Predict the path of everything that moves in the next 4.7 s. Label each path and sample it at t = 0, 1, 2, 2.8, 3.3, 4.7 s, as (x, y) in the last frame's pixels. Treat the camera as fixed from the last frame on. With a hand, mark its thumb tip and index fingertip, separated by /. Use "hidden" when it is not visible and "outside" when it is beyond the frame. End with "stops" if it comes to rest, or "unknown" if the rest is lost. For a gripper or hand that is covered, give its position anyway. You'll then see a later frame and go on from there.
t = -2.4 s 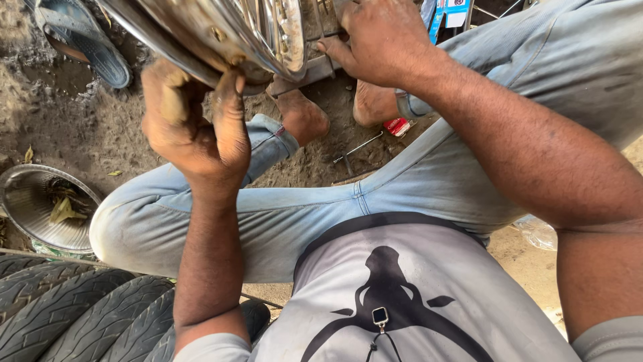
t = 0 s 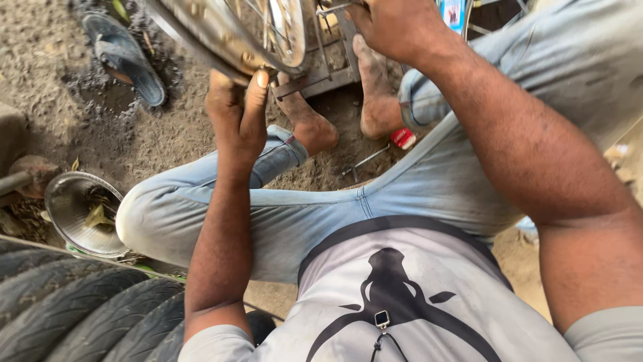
chrome spoked wheel: (246, 25) outside outside outside outside outside
left hand: (260, 71)/(259, 66) outside outside outside outside outside

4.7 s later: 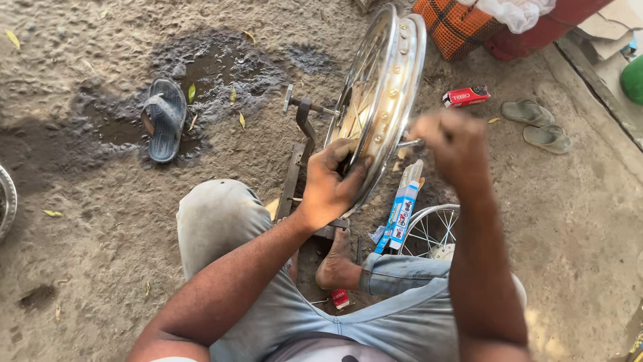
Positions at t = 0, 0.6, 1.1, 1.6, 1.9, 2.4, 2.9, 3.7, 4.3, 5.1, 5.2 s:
chrome spoked wheel: (380, 106) (377, 115) (371, 127) (369, 131) (365, 134) (366, 132) (376, 110) (377, 103) stops
small steel spanner: (412, 144) hidden hidden (393, 148) (400, 135) (409, 147) (389, 163) hidden hidden (406, 143) (402, 150)
left hand: (366, 159)/(369, 149) (362, 160)/(359, 152) (363, 162)/(361, 153) (359, 159)/(353, 155) (357, 155)/(350, 156) (355, 158)/(352, 143) (370, 143)/(378, 136) (362, 141)/(367, 143) (374, 135)/(364, 124) (369, 154)/(371, 147) (370, 156)/(370, 151)
right hand: (422, 115)/(418, 118) (413, 80)/(417, 72) (395, 110)/(400, 98) (399, 131)/(402, 139) (405, 127)/(400, 131) (426, 149)/(423, 145) (400, 164)/(403, 159) (409, 67)/(392, 65) (402, 104)/(401, 91) (416, 142)/(419, 142) (408, 153)/(410, 155)

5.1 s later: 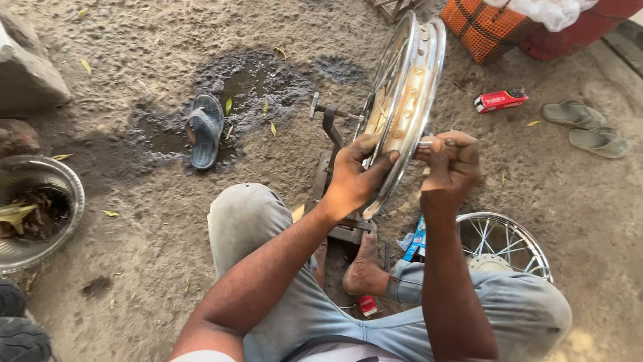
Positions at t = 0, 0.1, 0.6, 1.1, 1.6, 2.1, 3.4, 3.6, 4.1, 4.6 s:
chrome spoked wheel: (402, 106) (402, 104) (405, 105) (399, 123) (402, 118) (402, 114) (410, 99) stops
small steel spanner: (430, 145) (426, 152) (432, 163) (441, 133) (450, 121) hidden hidden hidden hidden hidden
left hand: (392, 156)/(394, 150) (392, 157)/(393, 153) (395, 155)/(394, 150) (396, 145)/(395, 133) (388, 155)/(382, 147) (392, 157)/(390, 154) (400, 147)/(391, 141) (399, 147)/(390, 145) (398, 154)/(396, 143) (399, 153)/(388, 154)
right hand: (440, 143)/(443, 144) (432, 155)/(434, 157) (477, 135)/(451, 149) (439, 131)/(441, 131) (444, 122)/(460, 113) (429, 111)/(423, 116) (396, 176)/(406, 191) (412, 174)/(409, 197) (423, 104)/(414, 100) (419, 140)/(419, 139)

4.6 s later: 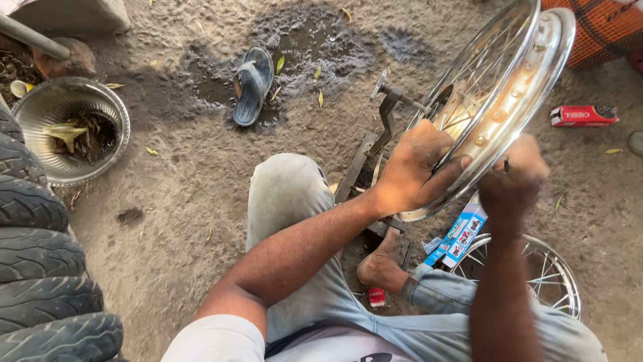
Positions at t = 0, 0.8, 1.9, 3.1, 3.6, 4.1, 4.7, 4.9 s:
chrome spoked wheel: (489, 106) (487, 103) (444, 128) (479, 117) (473, 131) (477, 128) (461, 160) (443, 184)
left hand: (463, 164)/(448, 160) (495, 112)/(490, 104) (377, 148)/(377, 142) (397, 167)/(394, 156) (397, 169)/(395, 156) (395, 172)/(394, 160) (410, 161)/(403, 153) (417, 176)/(410, 168)
right hand: (486, 150)/(486, 149) (485, 218)/(482, 224) (521, 252)/(519, 253) (480, 222)/(477, 219) (477, 222)/(474, 220) (472, 220)/(469, 218) (472, 221)/(469, 226) (474, 222)/(471, 224)

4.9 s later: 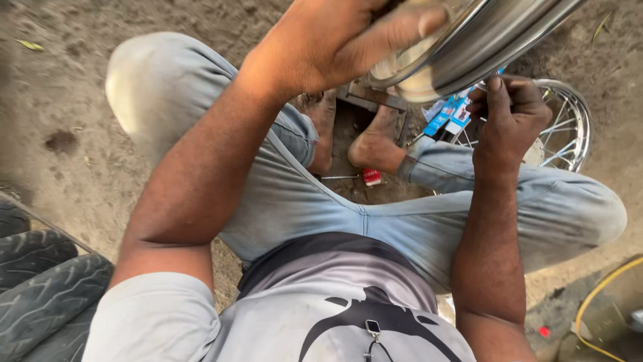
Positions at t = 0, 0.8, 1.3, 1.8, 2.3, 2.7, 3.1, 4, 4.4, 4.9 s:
chrome spoked wheel: (472, 35) (470, 47) (466, 47) (463, 48) (460, 44) (467, 48) (460, 43) (414, 36) (386, 26) (477, 58)
small steel spanner: hidden (496, 97) (497, 98) (497, 98) (413, 94) (387, 86) (387, 84) (387, 79) stops
left hand: (426, 27)/(412, 11) (419, 88)/(436, 12) (416, 92)/(442, 12) (417, 93)/(441, 12) (381, 78)/(369, 32) (378, 106)/(383, 49) (363, 105)/(381, 47) (365, 94)/(360, 78) (359, 89)/(346, 80) (379, 73)/(375, 33)
right hand: (495, 79)/(489, 83) (482, 78)/(480, 82) (482, 78)/(479, 83) (481, 80)/(478, 86) (399, 89)/(406, 93) (396, 80)/(396, 99) (391, 75)/(397, 107) (372, 83)/(396, 108) stops

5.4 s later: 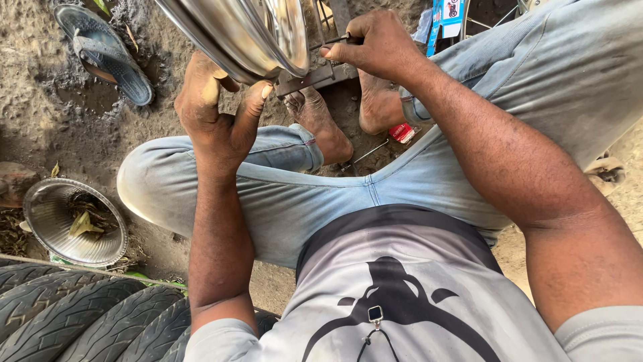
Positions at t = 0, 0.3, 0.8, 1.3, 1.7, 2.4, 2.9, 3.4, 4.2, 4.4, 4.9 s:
chrome spoked wheel: (246, 30) (248, 32) (249, 32) (242, 25) (242, 33) (216, 14) (230, 7) outside outside outside outside
small steel spanner: (337, 40) (337, 40) (336, 40) (335, 40) (335, 41) (326, 44) hidden hidden outside outside outside
left hand: (274, 86)/(241, 60) (279, 90)/(238, 61) (278, 82)/(250, 61) (270, 77)/(263, 68) (281, 83)/(273, 75) (242, 82)/(245, 84) (226, 57)/(232, 56) outside outside outside outside
right hand: (325, 54)/(363, 58) (324, 55)/(364, 58) (326, 55)/(364, 58) (326, 55)/(364, 58) (325, 55)/(364, 57) (317, 60)/(352, 57) outside outside outside outside outside

